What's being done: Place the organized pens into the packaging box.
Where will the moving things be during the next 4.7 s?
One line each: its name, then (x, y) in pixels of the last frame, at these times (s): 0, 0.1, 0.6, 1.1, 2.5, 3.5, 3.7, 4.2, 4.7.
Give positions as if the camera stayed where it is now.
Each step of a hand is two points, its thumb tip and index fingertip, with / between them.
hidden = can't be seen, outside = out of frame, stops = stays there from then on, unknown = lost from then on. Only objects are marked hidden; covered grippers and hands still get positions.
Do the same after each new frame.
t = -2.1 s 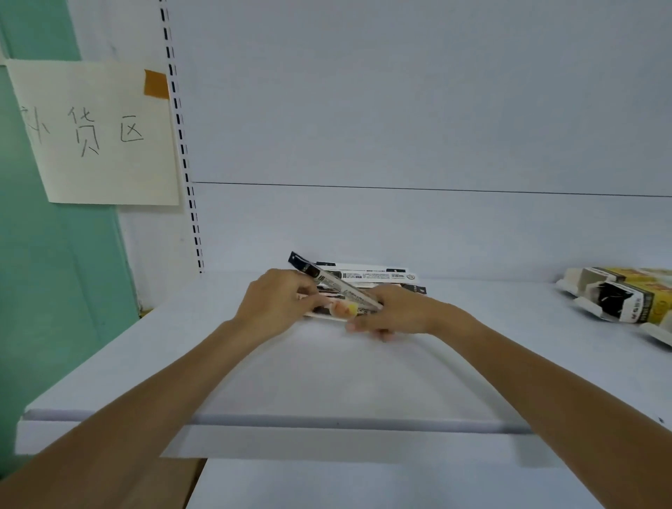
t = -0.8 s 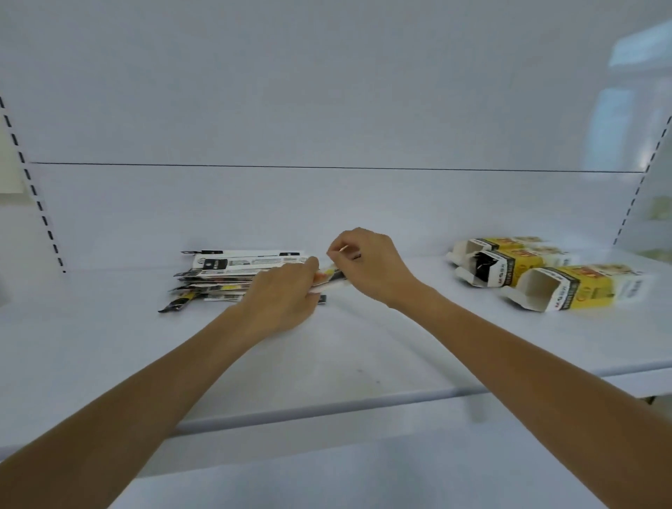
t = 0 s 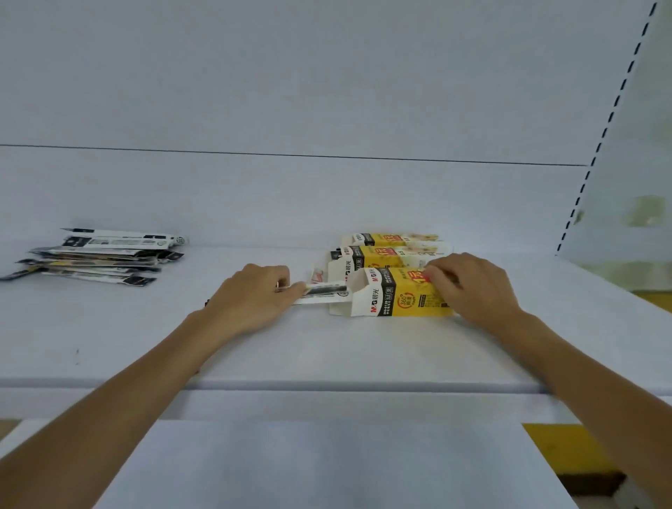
bunch of packaged pen refills: (284, 296) (289, 296) (304, 292) (349, 289) hidden hidden hidden hidden hidden
left hand: (303, 279)/(282, 295) (309, 281)/(286, 296) (321, 271)/(299, 283) (368, 276)/(357, 299) (371, 307)/(362, 271) (248, 281)/(249, 260) (158, 269)/(163, 248) outside (1, 264)/(11, 254)
right hand: (430, 266)/(436, 281) (430, 266)/(434, 281) (432, 267)/(433, 284) (430, 266)/(434, 284) (439, 262)/(448, 273) (393, 232)/(389, 195) (278, 214)/(262, 164) outside (85, 260)/(101, 244)

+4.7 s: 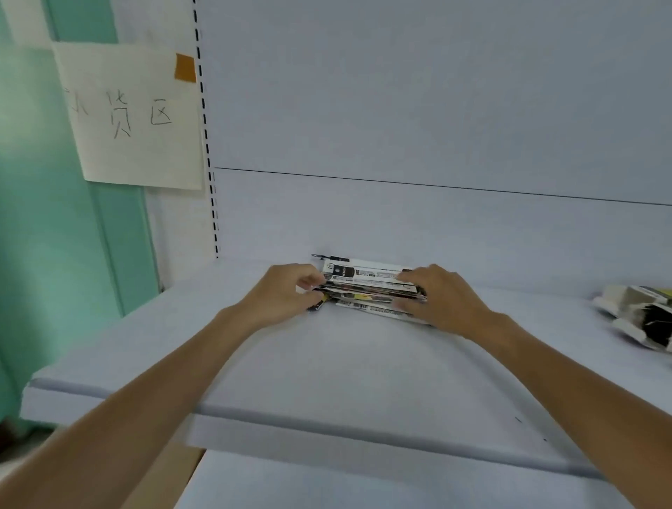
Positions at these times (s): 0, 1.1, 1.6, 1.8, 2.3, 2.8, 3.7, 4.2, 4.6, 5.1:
bunch of packaged pen refills: hidden (344, 291) (344, 321) (350, 324) (345, 302) (371, 285) (352, 310) (377, 298) (442, 307) (633, 344)
left hand: (321, 295)/(326, 284) (317, 286)/(312, 247) (327, 328)/(323, 318) (327, 326)/(326, 320) (305, 271)/(337, 262) (316, 296)/(352, 303) (338, 312)/(323, 304) (379, 298)/(366, 285) (455, 306)/(438, 303) outside/(616, 341)
right hand: (395, 297)/(393, 280) (396, 280)/(389, 289) (389, 288)/(378, 281) (393, 279)/(384, 282) (381, 279)/(373, 277) (354, 266)/(360, 244) (360, 322)/(373, 317) (415, 280)/(430, 303) (491, 276)/(488, 288) outside

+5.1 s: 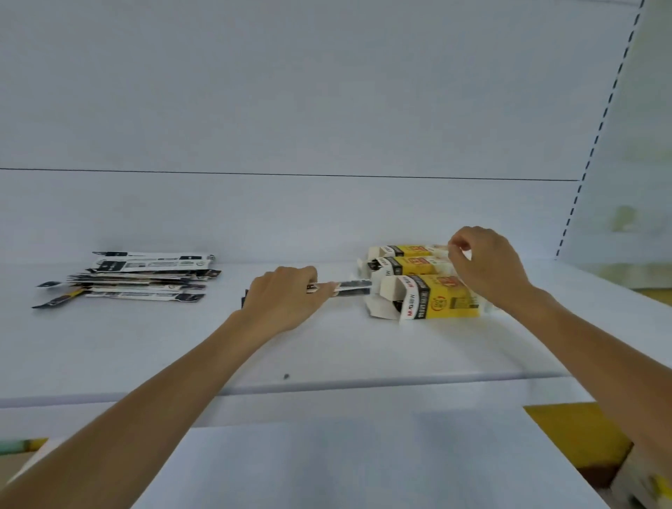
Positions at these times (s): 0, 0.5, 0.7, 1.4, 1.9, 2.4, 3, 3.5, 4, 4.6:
bunch of packaged pen refills: (313, 290) (379, 297) (392, 304) hidden hidden hidden hidden hidden hidden hidden
bunch of packaged pen refills: hidden hidden hidden hidden hidden hidden hidden hidden (103, 282) (89, 277)
yellow pen packaging box: (441, 297) (433, 298) (429, 298) (425, 297) (425, 295) (436, 295) stops
left hand: (334, 278)/(309, 290) (374, 277)/(364, 295) (384, 272)/(392, 276) (393, 294)/(408, 287) (396, 287)/(399, 293) (295, 285)/(303, 273) outside (57, 284)/(66, 274) (60, 283)/(69, 277) (53, 268)/(48, 276)
right hand: (453, 247)/(451, 251) (487, 273)/(480, 283) (486, 272)/(480, 283) (484, 272)/(479, 281) (466, 277)/(464, 276) (401, 239)/(398, 216) (98, 254)/(83, 210) (156, 266)/(163, 258) (144, 289)/(142, 287) (136, 290)/(140, 279)

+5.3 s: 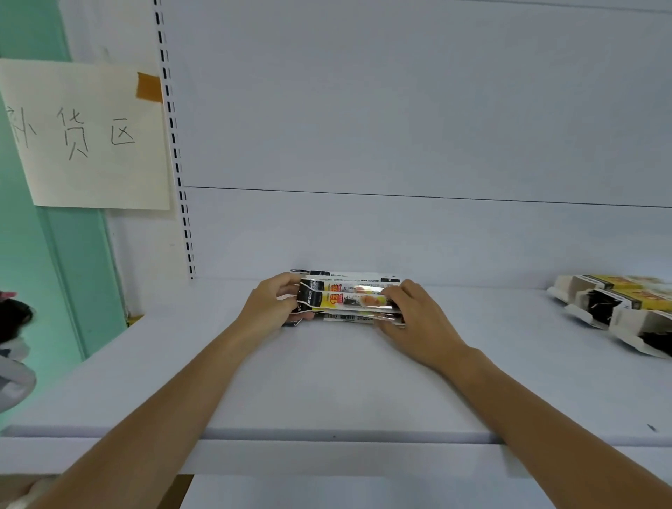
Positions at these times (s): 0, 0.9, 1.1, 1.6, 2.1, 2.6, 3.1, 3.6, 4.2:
bunch of packaged pen refills: (349, 298) (294, 272) (278, 290) (280, 318) (294, 281) (320, 302) (333, 311) (359, 295) (526, 300)
left hand: (298, 299)/(313, 282) (234, 262)/(238, 236) (220, 268)/(247, 252) (239, 270)/(251, 254) (237, 249)/(248, 229) (272, 259)/(275, 234) (324, 316)/(318, 300) (334, 300)/(346, 274) (533, 289)/(507, 306)
right hand: (375, 316)/(378, 294) (360, 298)/(364, 287) (365, 288)/(361, 279) (355, 257)/(361, 266) (302, 271)/(314, 288) (305, 283)/(318, 299) (338, 320)/(340, 312) (396, 264)/(395, 264) (586, 265)/(575, 276)

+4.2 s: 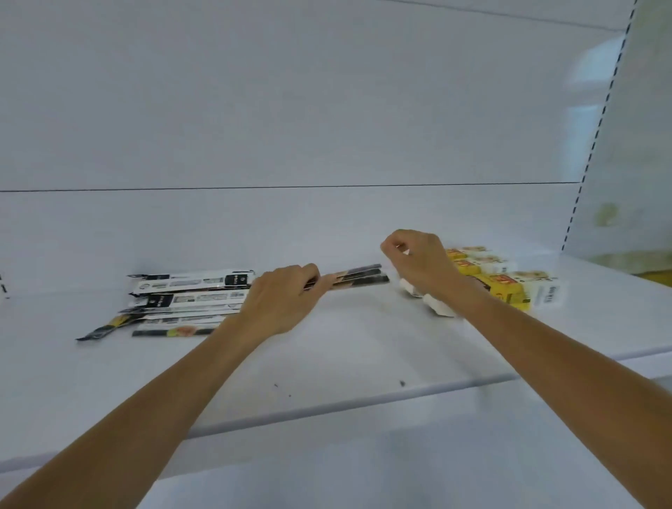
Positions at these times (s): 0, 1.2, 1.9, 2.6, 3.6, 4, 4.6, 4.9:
bunch of packaged pen refills: (328, 281) (440, 301) hidden hidden hidden hidden hidden hidden
bunch of packaged pen refills: hidden hidden hidden hidden (205, 322) (206, 319) (200, 325) (164, 273)
yellow pen packaging box: (511, 291) (471, 295) (466, 294) (491, 292) stops
left hand: (331, 270)/(313, 290) (434, 282)/(424, 284) (461, 297)/(458, 288) (250, 332)/(244, 324) (171, 328)/(172, 317) (170, 329)/(184, 312) (159, 330)/(153, 335) (154, 299)/(152, 302)
right hand: (386, 242)/(382, 253) (527, 267)/(520, 276) (526, 267)/(521, 277) (340, 234)/(319, 199) (234, 315)/(238, 301) (210, 320)/(220, 320) (265, 264)/(260, 269) (272, 263)/(268, 265)

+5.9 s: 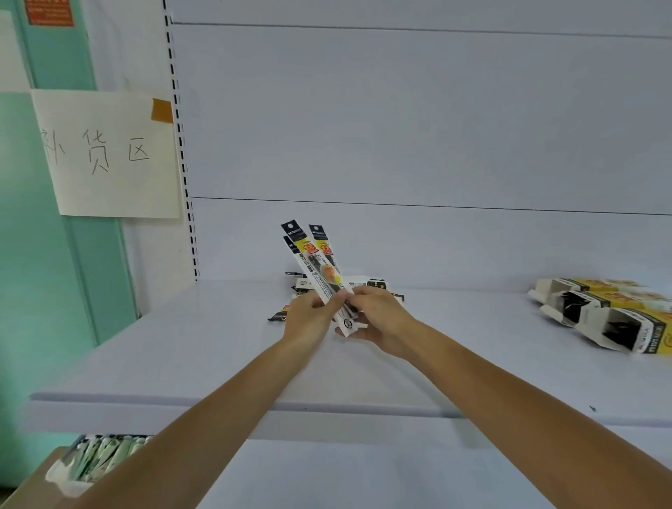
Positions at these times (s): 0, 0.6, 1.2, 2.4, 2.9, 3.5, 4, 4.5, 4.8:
bunch of packaged pen refills: (323, 278) (344, 312) (375, 319) (585, 320) (607, 333) hidden hidden hidden hidden
yellow pen packaging box: (640, 331) (640, 331) (640, 331) (617, 331) (616, 332) (620, 333) (640, 333) (648, 331) (648, 331)
left hand: (343, 286)/(345, 296) (330, 321)/(334, 288) (386, 335)/(368, 329) (589, 306)/(561, 319) (602, 282)/(587, 269) (619, 325)/(621, 325) (617, 320)/(621, 316) (568, 314)/(571, 299) (394, 334)/(399, 315)
right hand: (340, 300)/(331, 300) (379, 306)/(361, 309) (408, 298)/(415, 321) outside outside outside outside (662, 269)/(639, 249) (463, 277)/(443, 238)

